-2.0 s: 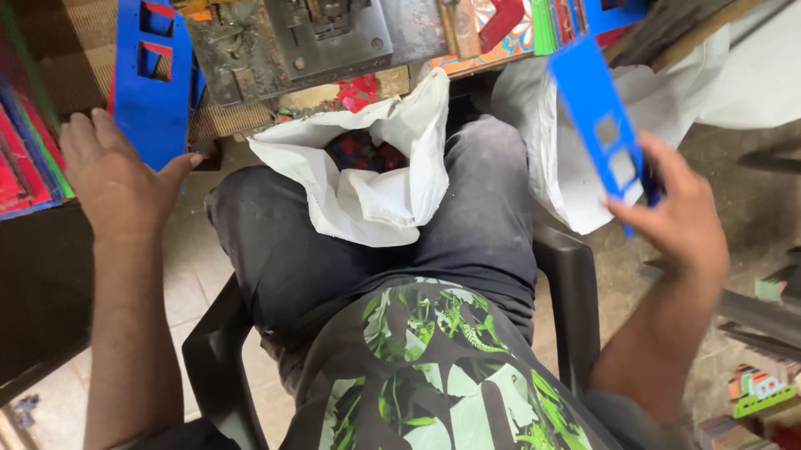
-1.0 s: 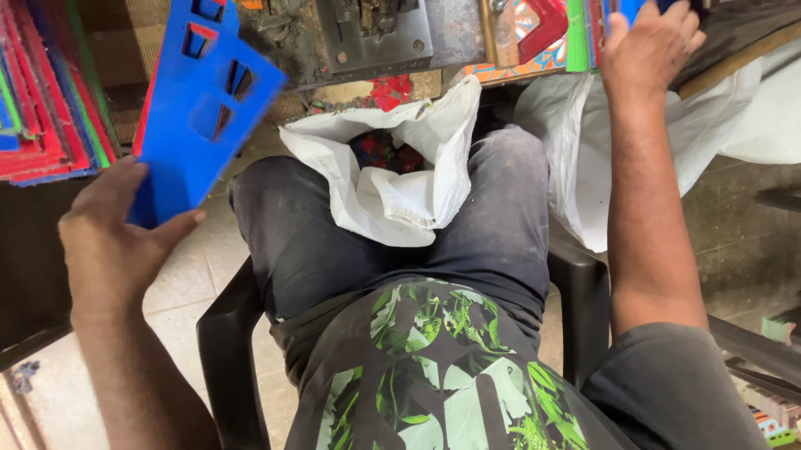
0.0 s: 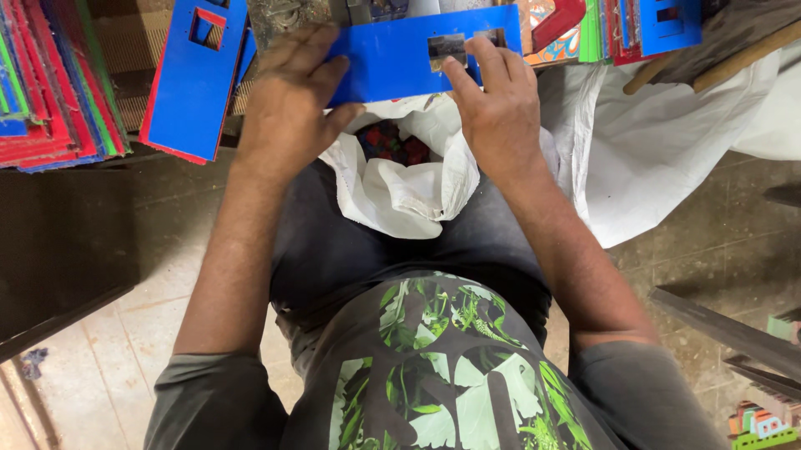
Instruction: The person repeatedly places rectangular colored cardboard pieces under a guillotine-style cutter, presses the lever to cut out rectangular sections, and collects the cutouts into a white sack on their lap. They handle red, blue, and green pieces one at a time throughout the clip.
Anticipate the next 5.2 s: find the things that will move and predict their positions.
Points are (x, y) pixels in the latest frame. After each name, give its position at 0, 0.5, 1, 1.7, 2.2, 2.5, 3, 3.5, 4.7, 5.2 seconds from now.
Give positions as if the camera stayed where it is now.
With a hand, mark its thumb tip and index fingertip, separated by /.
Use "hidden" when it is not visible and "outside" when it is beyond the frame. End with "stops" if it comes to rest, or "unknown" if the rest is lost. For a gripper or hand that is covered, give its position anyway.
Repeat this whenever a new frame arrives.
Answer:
blue cardboard panel with windows: (413, 56) (400, 46) (383, 24) (373, 23) (367, 23) (368, 24) (365, 27) (361, 33) (632, 18) (666, 17)
blue cardboard panel with windows: (198, 71) (198, 71) (198, 71) (198, 71) (198, 71) (198, 71) (198, 71) (198, 71) (203, 59) (355, 117)
left hand: (356, 116)/(345, 62) (324, 102)/(305, 70) (312, 55)/(302, 23) (314, 48)/(298, 19) (313, 46)/(296, 17) (315, 47)/(295, 18) (316, 49)/(293, 15) (319, 62)/(297, 26) (215, 145)/(167, 132) (304, 190)/(278, 116)
right hand: (452, 93)/(449, 59) (451, 82)/(451, 54) (481, 34)/(475, 23) (474, 35)/(469, 19) (466, 39)/(460, 11) (466, 41)/(459, 10) (471, 33)/(447, 10) (464, 42)/(447, 27) (638, 16)/(654, 8) (446, 172)/(451, 136)

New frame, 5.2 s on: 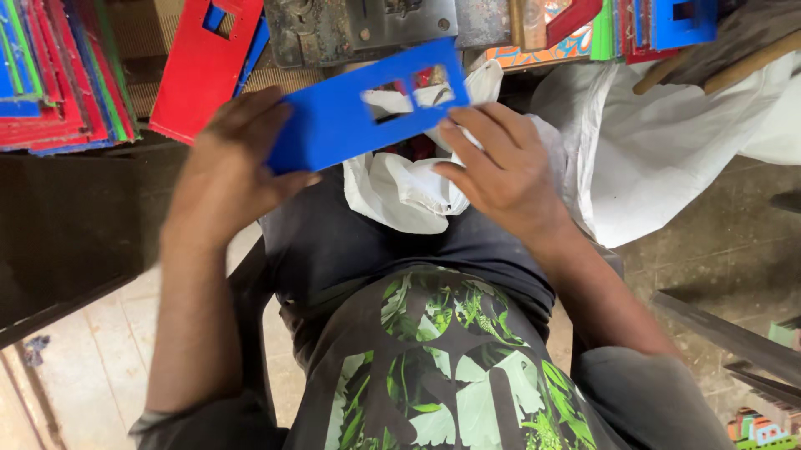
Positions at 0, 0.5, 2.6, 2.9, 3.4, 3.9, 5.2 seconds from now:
blue cardboard panel with windows: (357, 110) (406, 60) (380, 24) (385, 25) (382, 24) (383, 21) (669, 120)
left hand: (303, 183)/(279, 108) (361, 123)/(345, 54) (322, 48)/(309, 16) (326, 46)/(310, 18) (323, 47)/(308, 18) (318, 43)/(292, 42) (233, 113)/(165, 55)
right hand: (447, 167)/(452, 130) (445, 92)/(434, 67) (481, 29)/(456, 10) (485, 27)/(460, 9) (482, 30)/(458, 10) (486, 22)/outside (637, 199)/(680, 155)

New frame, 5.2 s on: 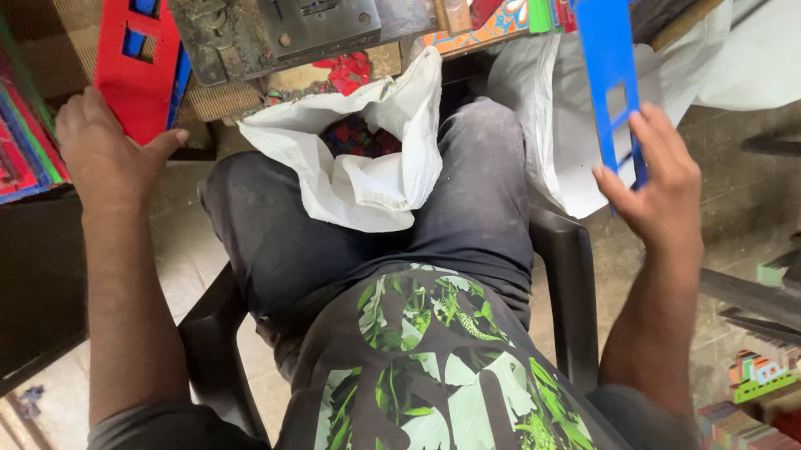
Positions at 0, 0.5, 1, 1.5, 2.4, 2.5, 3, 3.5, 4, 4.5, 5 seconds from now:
blue cardboard panel with windows: (613, 87) (609, 57) (605, 24) outside stops
red cardboard panel with windows: (135, 63) (123, 69) (151, 121) (341, 76) (330, 45) (323, 36) (313, 21) (322, 22) (310, 24) (309, 26) (301, 29)
left hand: (176, 138)/(88, 88) (159, 152)/(106, 141) (163, 207)/(91, 175) (301, 133)/(278, 64) (280, 106)/(242, 53) (278, 101)/(237, 46) (253, 55)/(237, 7) (258, 54)/(236, 8) (257, 53)/(232, 8) stops

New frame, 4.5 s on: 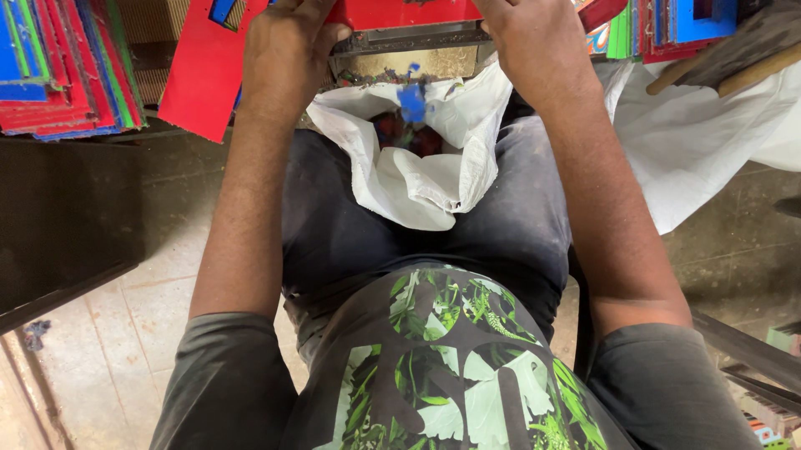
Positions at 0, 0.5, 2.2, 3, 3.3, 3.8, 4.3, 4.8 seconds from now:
red cardboard panel with windows: (407, 13) (399, 15) (705, 1) (709, 16) stops
red cardboard panel with windows: (208, 59) (208, 59) (219, 80) (431, 55) (425, 48) (425, 44) (408, 14) (406, 15)
left hand: (341, 32)/outside (340, 32)/outside (218, 171)/(148, 120) (375, 110)/(371, 46) (343, 108)/(333, 44) (353, 96)/(334, 50) (339, 44)/(331, 9) (337, 39)/outside
right hand: (499, 13)/outside (492, 14)/outside outside (463, 89)/(466, 63) (469, 85)/(471, 55) (487, 82)/(490, 58) (497, 30)/(491, 16) (495, 29)/(488, 9)

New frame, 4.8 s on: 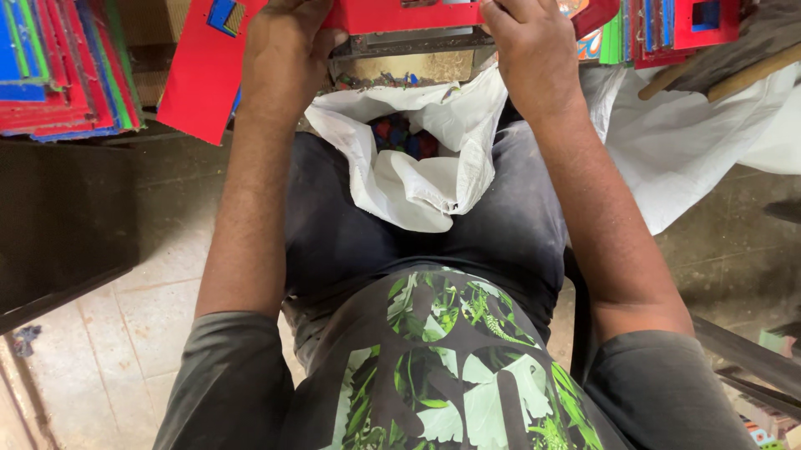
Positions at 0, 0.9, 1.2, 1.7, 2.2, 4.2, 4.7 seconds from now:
red cardboard panel with windows: (407, 15) (403, 17) (404, 18) (402, 19) (398, 19) (662, 16) (678, 15)
red cardboard panel with windows: (206, 61) (206, 61) (206, 61) (206, 61) (206, 61) (226, 31) (221, 34)
left hand: (337, 38)/outside (338, 38)/outside (343, 36)/outside (339, 37)/outside (340, 40)/outside (241, 124)/(187, 79) (237, 128)/(186, 83)
right hand: (495, 29)/(488, 10) (495, 27)/(489, 11) (492, 31)/(487, 7) (496, 23)/outside (501, 25)/(478, 5) (662, 2)/(705, 3) unknown

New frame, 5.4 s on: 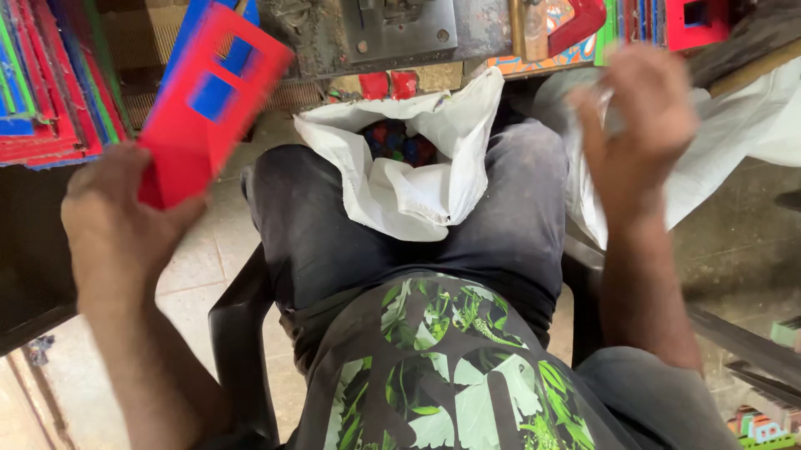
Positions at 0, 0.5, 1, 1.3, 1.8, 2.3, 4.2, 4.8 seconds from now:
red cardboard panel with windows: (206, 110) (380, 139) (370, 101) (379, 137) (390, 107) (397, 76) hidden hidden
left hand: (209, 198)/(158, 162) (334, 177)/(335, 111) (324, 153)/(304, 85) (327, 166)/(281, 83) (321, 154)/(298, 82) (330, 137)/(313, 74) unknown
right hand: (577, 100)/(605, 70) (436, 173)/(426, 134) (435, 133)/(430, 108) (436, 154)/(434, 138) (458, 123)/(455, 109) (462, 112)/(463, 87) (405, 408)/(427, 375) (523, 429)/(517, 415)

